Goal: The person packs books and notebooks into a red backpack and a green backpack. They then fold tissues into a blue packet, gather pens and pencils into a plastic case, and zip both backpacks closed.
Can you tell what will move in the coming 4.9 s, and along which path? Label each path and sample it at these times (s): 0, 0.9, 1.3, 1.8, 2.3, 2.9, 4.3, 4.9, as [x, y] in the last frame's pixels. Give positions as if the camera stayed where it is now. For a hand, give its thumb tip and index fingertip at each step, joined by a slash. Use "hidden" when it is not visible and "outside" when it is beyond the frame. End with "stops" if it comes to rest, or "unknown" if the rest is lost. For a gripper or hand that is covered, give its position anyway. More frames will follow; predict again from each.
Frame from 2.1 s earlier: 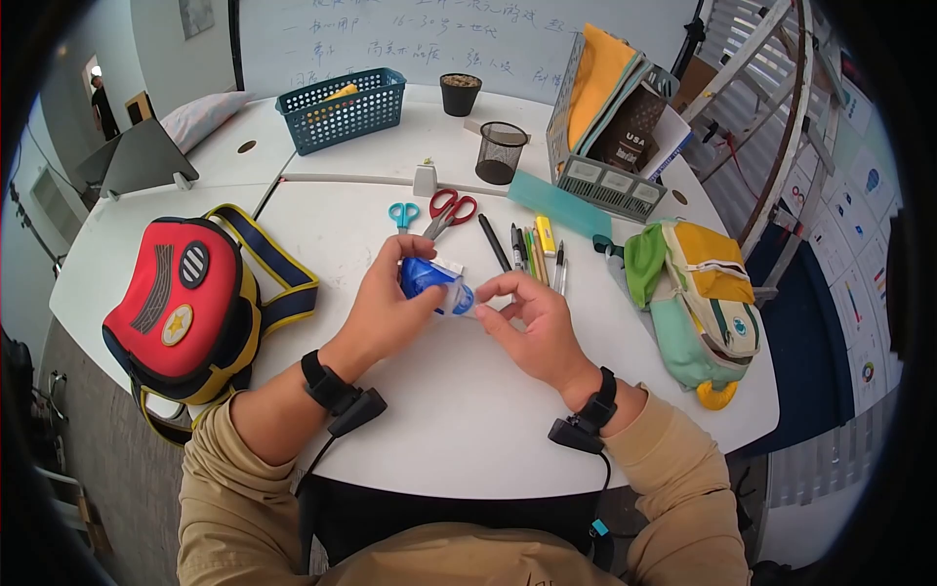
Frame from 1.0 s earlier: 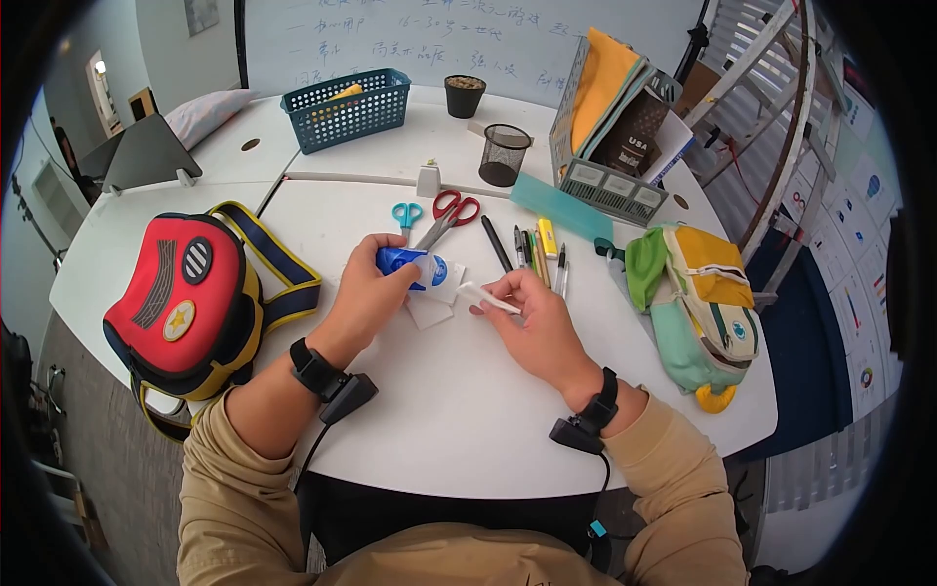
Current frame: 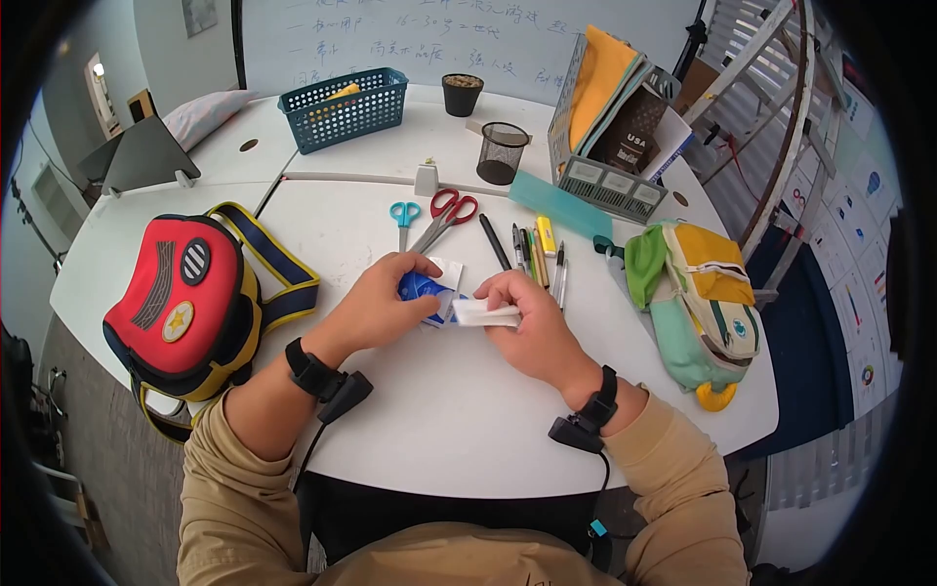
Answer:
folded white tissue: [485, 312] [466, 309] [470, 300] [465, 309] [464, 303] [464, 303] [465, 310] [469, 301]
left hand: [433, 307]/[433, 277] [430, 331]/[439, 286] [429, 330]/[440, 287] [430, 331]/[438, 286] [429, 332]/[439, 289] [423, 331]/[442, 300] [433, 335]/[443, 290] [442, 327]/[450, 276]
right hand: [488, 322]/[494, 307] [467, 328]/[479, 308] [475, 315]/[481, 306] [474, 326]/[475, 316] [481, 321]/[478, 312] [479, 322]/[482, 310] [475, 320]/[477, 304] [483, 294]/[491, 277]

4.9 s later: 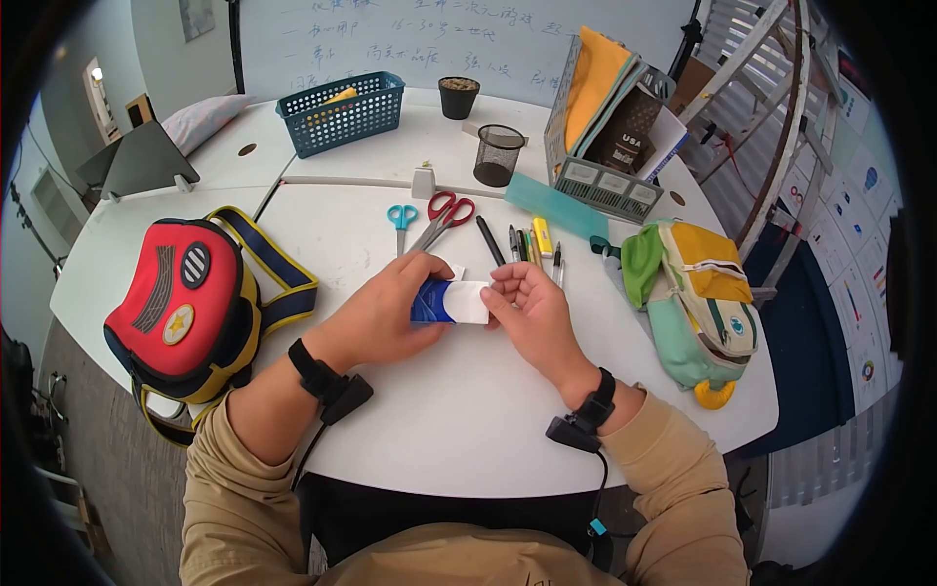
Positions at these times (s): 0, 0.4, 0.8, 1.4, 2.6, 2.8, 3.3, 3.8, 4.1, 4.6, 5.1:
blue tissue packet: [430, 302] [437, 309] [438, 303] [442, 310] [449, 297] [450, 292] [448, 295] [447, 293] [436, 287] [401, 250] [402, 254]
folded white tissue: [455, 272] [455, 272] [455, 272] [455, 272] [455, 272] [455, 272] [455, 272] [455, 272] [455, 272] [455, 272] [429, 288]
left hand: [439, 328]/[447, 277] [447, 336]/[457, 286] [447, 331]/[456, 279] [452, 336]/[463, 287] [445, 324]/[461, 298] [444, 321]/[460, 302] [441, 320]/[462, 285] [443, 321]/[448, 296] [438, 310]/[433, 285] [411, 270]/[394, 233] [409, 270]/[395, 235]
right hand: [479, 295]/[487, 278] [473, 308]/[479, 299] [476, 300]/[480, 296] [468, 316]/[472, 310] [489, 297]/[491, 296] [491, 294]/[492, 293] [492, 293]/[493, 293] [491, 292]/[494, 292] [489, 295]/[486, 294] [460, 344]/[446, 318] [446, 314]/[445, 273]

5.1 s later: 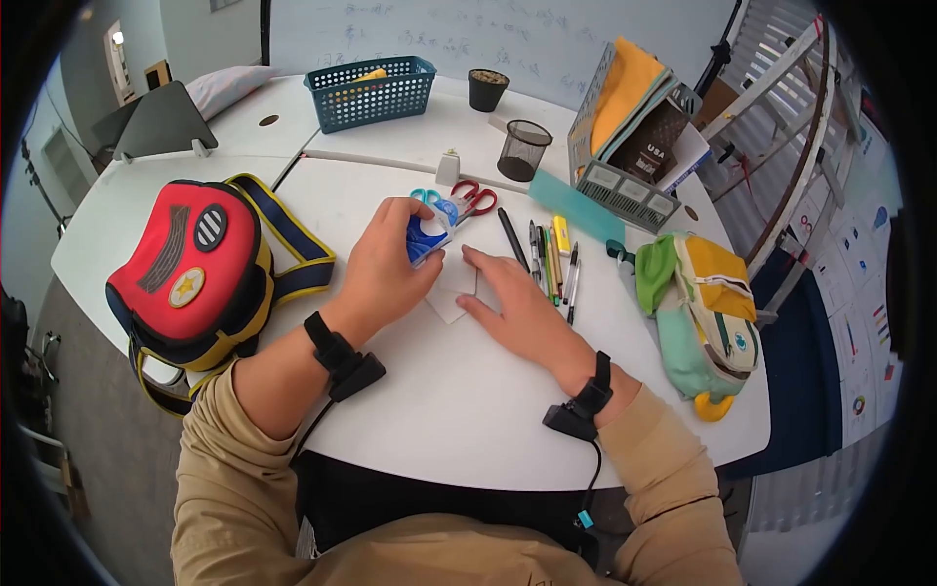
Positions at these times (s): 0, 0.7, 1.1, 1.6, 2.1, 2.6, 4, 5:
blue tissue packet: [427, 236] [431, 240] [444, 261] [444, 283] [448, 291] [450, 294] [445, 303] [447, 310]
folded white tissue: [457, 271] [489, 273] [488, 285] [502, 271] [504, 283] [502, 296] [484, 292] [492, 299]
left hand: [432, 252]/[423, 216] [438, 259]/[433, 222] [445, 282]/[451, 260] [443, 302]/[448, 282] [452, 313]/[459, 290] [448, 315]/[456, 291] [440, 323]/[455, 294] [446, 331]/[455, 311]
right hand: [466, 300]/[468, 259] [507, 271]/[506, 249] [505, 283]/[509, 256] [492, 297]/[512, 264] [500, 303]/[511, 278] [495, 314]/[515, 296] [488, 317]/[489, 301] [489, 326]/[478, 315]

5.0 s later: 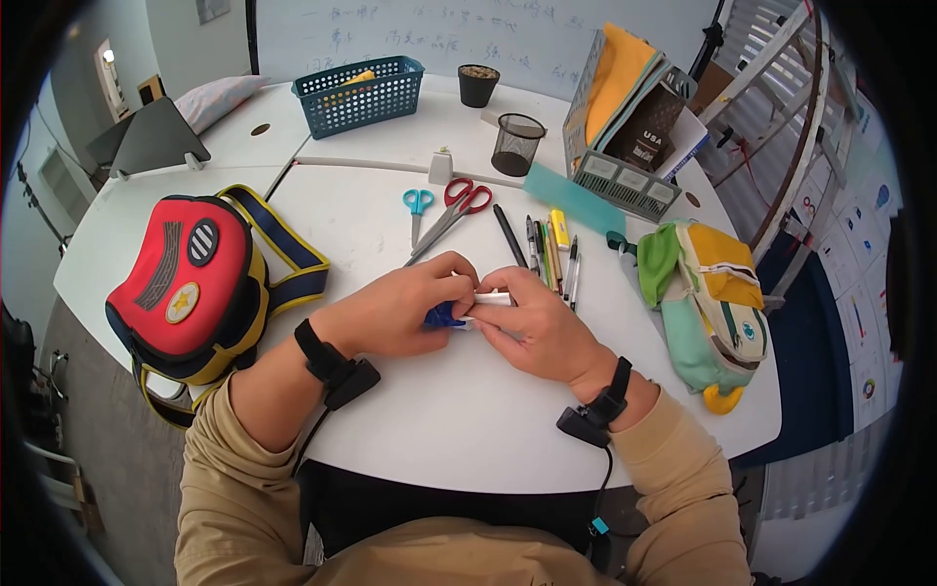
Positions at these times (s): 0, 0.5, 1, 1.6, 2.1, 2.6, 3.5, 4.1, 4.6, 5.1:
blue tissue packet: [442, 314] [448, 306] [450, 290] [452, 289] [453, 288] [451, 280] [461, 294] [463, 295] [456, 281] [457, 285]
folded white tissue: [488, 300] [488, 295] [487, 286] [488, 284] [481, 285] [477, 278] [485, 288] [486, 291] [477, 272] [481, 278]
left hand: [442, 335]/[450, 315] [446, 334]/[462, 289] [447, 317]/[456, 263] [454, 314]/[457, 257] [458, 312]/[460, 255] [459, 305]/[463, 249] [456, 317]/[496, 265] [453, 323]/[495, 284] [454, 308]/[473, 234] [457, 311]/[476, 238]
right hand: [485, 328]/[474, 317] [488, 317]/[474, 304] [507, 280]/[517, 270] [508, 273]/[513, 275] [496, 290]/[500, 284] [491, 293]/[502, 267] [505, 280]/[503, 285] [517, 273]/[514, 279] [492, 295]/[503, 281] [496, 291]/[504, 287]

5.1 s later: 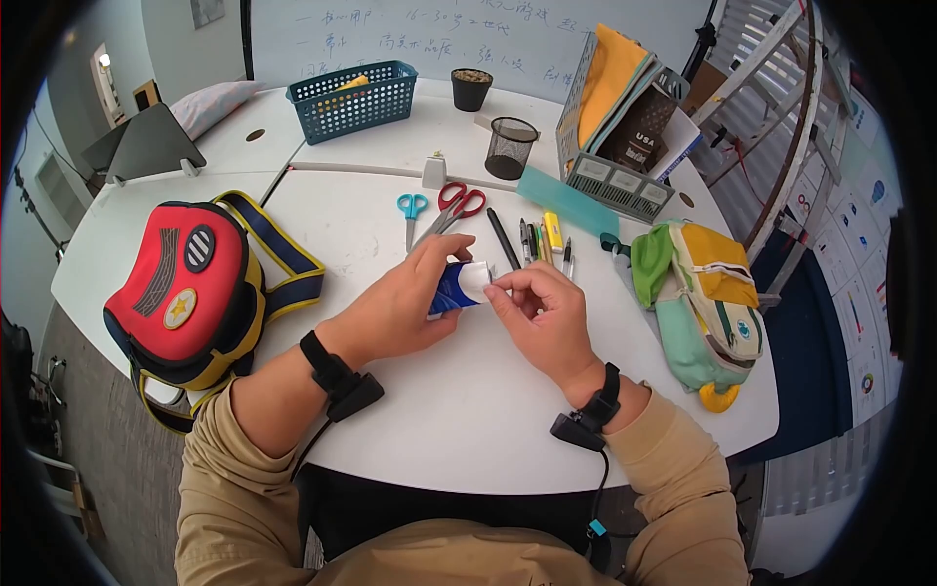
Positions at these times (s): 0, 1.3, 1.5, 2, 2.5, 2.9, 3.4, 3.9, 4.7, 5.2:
blue tissue packet: [451, 289] [458, 292] [460, 296] [460, 297] [462, 299] [465, 298] [457, 284] [466, 292] [468, 288] [435, 243]
right hand: [490, 294]/[498, 290] [487, 295]/[491, 288] [483, 301]/[491, 293] [488, 297]/[492, 296] [481, 306]/[485, 301] [488, 296]/[492, 295] [492, 286]/[499, 278] [508, 281]/[513, 286] [512, 282]/[516, 282] [463, 331]/[459, 297]

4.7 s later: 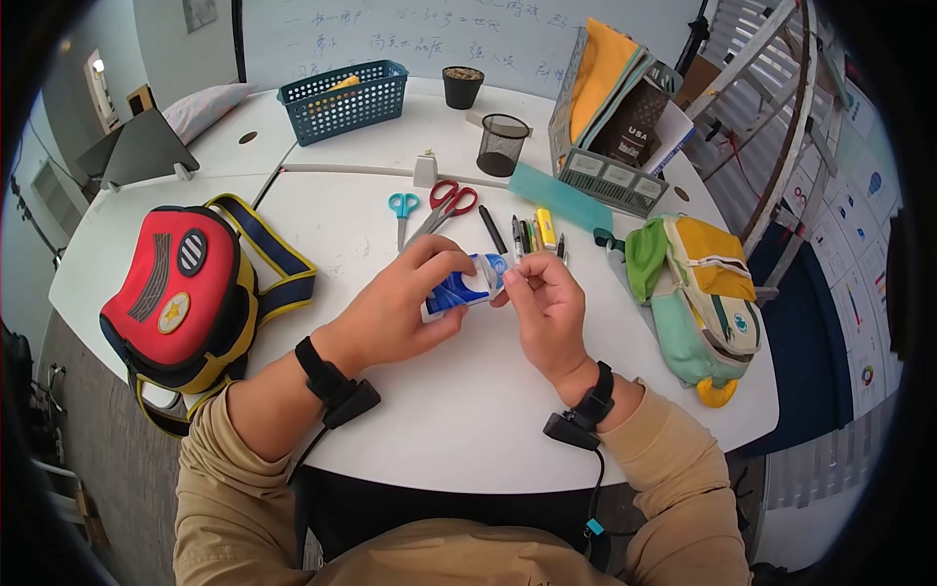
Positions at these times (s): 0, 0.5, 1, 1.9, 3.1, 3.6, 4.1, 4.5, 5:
blue tissue packet: [458, 286] [424, 241] [425, 254] [420, 257] [425, 283] [425, 300] [429, 306] stops
folded white tissue: hidden [435, 306] [447, 312] [446, 334] [465, 300] [481, 278] [472, 291] stops
left hand: [456, 315]/[469, 275] [423, 261]/[426, 228] [423, 274]/[428, 244] [420, 281]/[412, 250] [422, 307]/[423, 275] [421, 318]/[432, 287] [424, 328]/[443, 287] [422, 330]/[437, 292] [421, 331]/[435, 300]
right hand: [503, 279]/[507, 279] [455, 330]/[450, 295] [459, 339]/[466, 298] [457, 349]/[454, 313] [475, 300]/[469, 283] [476, 298]/[483, 270] [473, 303]/[479, 291] stops

